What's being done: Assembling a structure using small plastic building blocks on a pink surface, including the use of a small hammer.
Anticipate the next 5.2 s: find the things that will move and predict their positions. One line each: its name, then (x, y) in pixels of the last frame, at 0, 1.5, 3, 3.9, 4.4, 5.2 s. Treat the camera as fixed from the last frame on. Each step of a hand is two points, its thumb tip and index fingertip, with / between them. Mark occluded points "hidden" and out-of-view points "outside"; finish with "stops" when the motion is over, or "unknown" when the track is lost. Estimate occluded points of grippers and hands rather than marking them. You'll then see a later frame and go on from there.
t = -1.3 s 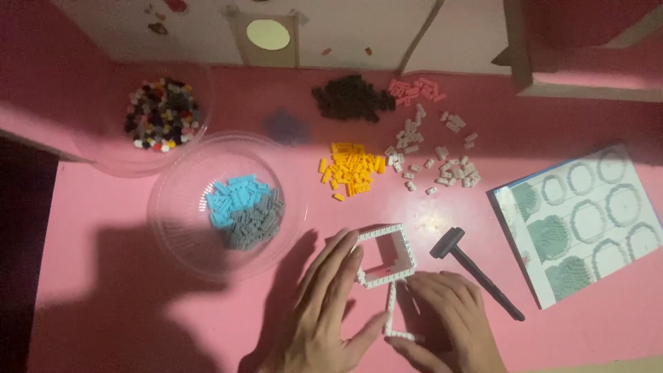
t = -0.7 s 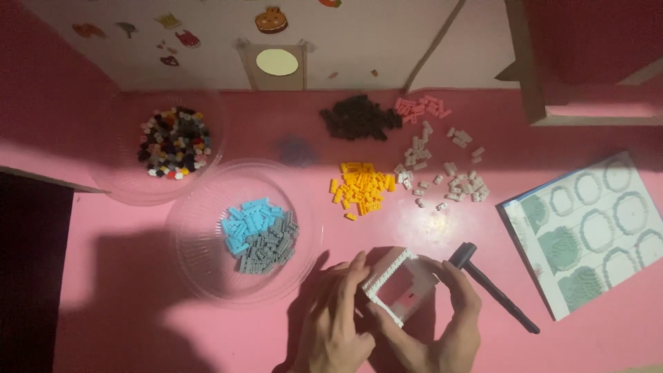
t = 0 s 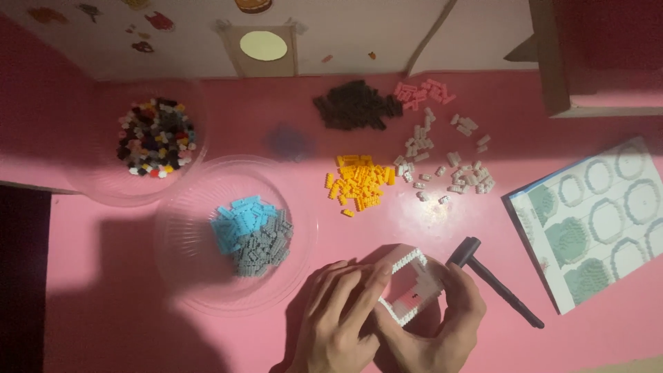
white block house with pink door: (406, 284) (405, 297) (427, 347) (415, 359) (431, 341) (420, 352)
left hand: (353, 303)/(388, 268) (393, 323)/(378, 267) outside/(407, 303) outside/(397, 319) outside/(387, 297) outside/(397, 311)
right hand: (362, 293)/(446, 270) (443, 288)/(417, 283) outside/(425, 301) outside/(412, 314) (459, 372)/(432, 295) outside/(421, 303)

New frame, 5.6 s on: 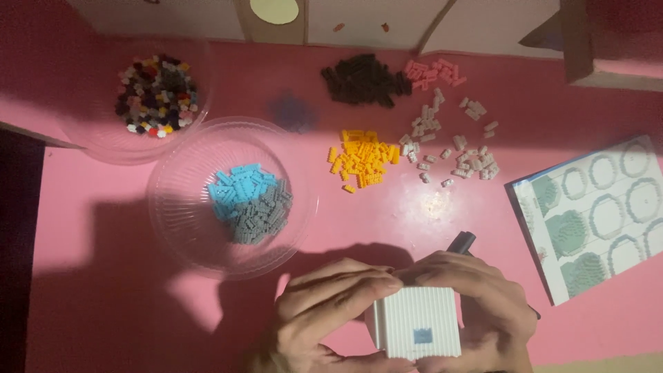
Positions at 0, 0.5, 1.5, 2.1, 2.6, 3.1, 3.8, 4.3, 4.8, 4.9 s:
white block house with pink door: (414, 322) (413, 326) (416, 317) (422, 310) (405, 306) (399, 299) (381, 279) (395, 271) (362, 236) (355, 228)
left hand: (415, 351)/(392, 280) (418, 368)/(398, 281) (423, 358)/(400, 272) (417, 350)/(392, 262) (414, 310)/(407, 262) (401, 329)/(386, 248) (364, 259)/(357, 243) (396, 282)/(422, 245) (429, 170)/(435, 156) (392, 114)/(404, 123)
right hand: (419, 362)/(416, 276) (410, 365)/(414, 283) (453, 356)/(444, 270) (471, 340)/(449, 265) (412, 355)/(420, 261) (405, 332)/(403, 258) (480, 152)/(479, 146) (429, 90)/(445, 100) (445, 101)/(440, 112) (459, 113)/(460, 122)

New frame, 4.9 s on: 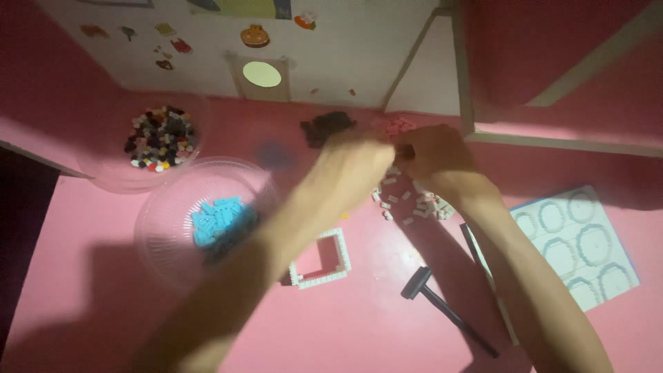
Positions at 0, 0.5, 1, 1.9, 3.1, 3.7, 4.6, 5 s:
small white brick: hidden hidden (371, 323) (350, 321) (344, 317) (345, 318) hidden hidden
small white brick: hidden hidden (382, 324) (359, 340) (356, 326) (354, 324) hidden hidden
left hand: (356, 159)/(366, 166) (377, 145)/(360, 159) (348, 327)/(354, 318) (339, 311)/(341, 315) (334, 307)/(339, 311) (334, 311)/(338, 315) (338, 315)/(338, 316) (339, 318)/(339, 316)
right hand: (414, 159)/(414, 167) (367, 272)/(368, 266) (379, 331)/(374, 329) (359, 344)/(357, 333) (358, 330)/(358, 319) (353, 323)/(354, 317) (367, 306)/(374, 303) (368, 325)/(368, 318)

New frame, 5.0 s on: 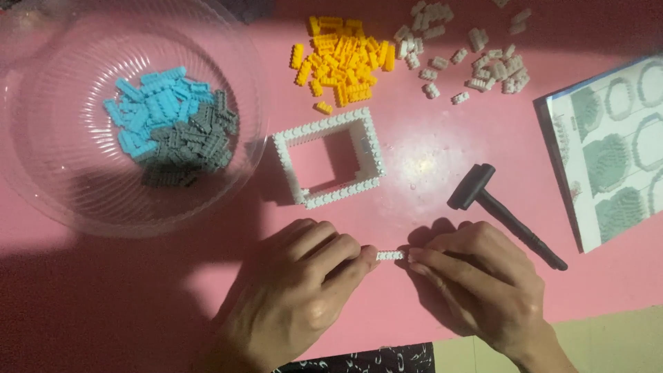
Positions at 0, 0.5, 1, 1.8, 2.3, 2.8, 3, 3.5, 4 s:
small black hammer: (502, 213) (502, 213) (502, 213) (502, 213) (502, 213) (512, 240) (490, 281) (482, 291) (521, 331)
left hand: (367, 254)/(367, 251) (366, 246)/(365, 248) (362, 244)/(363, 248) (364, 246)/(363, 251) (365, 249)/(360, 254) (369, 247)/(345, 275) (366, 248)/(353, 264) (356, 247)/(359, 254) (363, 252)/(347, 269)
right hand: (407, 259)/(409, 250) (407, 254)/(404, 247) (406, 254)/(404, 245) (417, 258)/(410, 245) (399, 252)/(461, 261) (540, 277)/(551, 274) (535, 321)/(540, 319) (529, 337)/(505, 342) outside/(516, 371)

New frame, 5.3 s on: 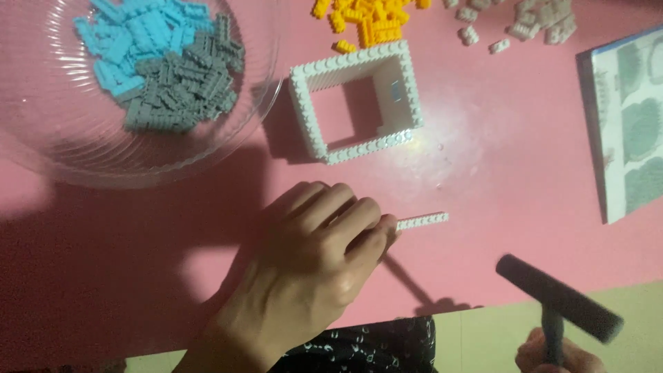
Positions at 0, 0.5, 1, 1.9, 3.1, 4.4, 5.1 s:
white block house with pink door: (355, 103) (355, 103) (355, 103) (355, 103) (352, 114) stops
small black hammer: hidden (508, 277) (469, 272) (536, 276) stops
straight white block strip: (423, 221) (421, 224) (417, 224) (461, 350) (344, 162) (356, 162) (362, 163)
left hand: (386, 224)/(380, 227) (382, 223)/(387, 220) (390, 220)/(379, 229) (404, 353)/(398, 331) (356, 214)/(302, 158) (317, 182)/(332, 146) (310, 180)/(332, 157)

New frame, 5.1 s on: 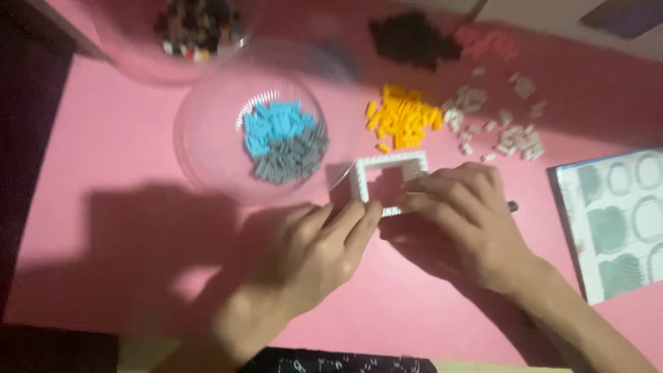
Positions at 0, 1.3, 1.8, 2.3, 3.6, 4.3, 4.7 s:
white block house with pink door: (391, 184) outside outside outside outside outside outside
left hand: (359, 217)/(374, 205) (647, 117)/outside outside outside (592, 123)/outside (596, 83)/outside (586, 136)/outside
right hand: (392, 237)/(401, 202) (630, 110)/outside (632, 120)/outside (609, 129)/outside (599, 71)/outside outside unknown

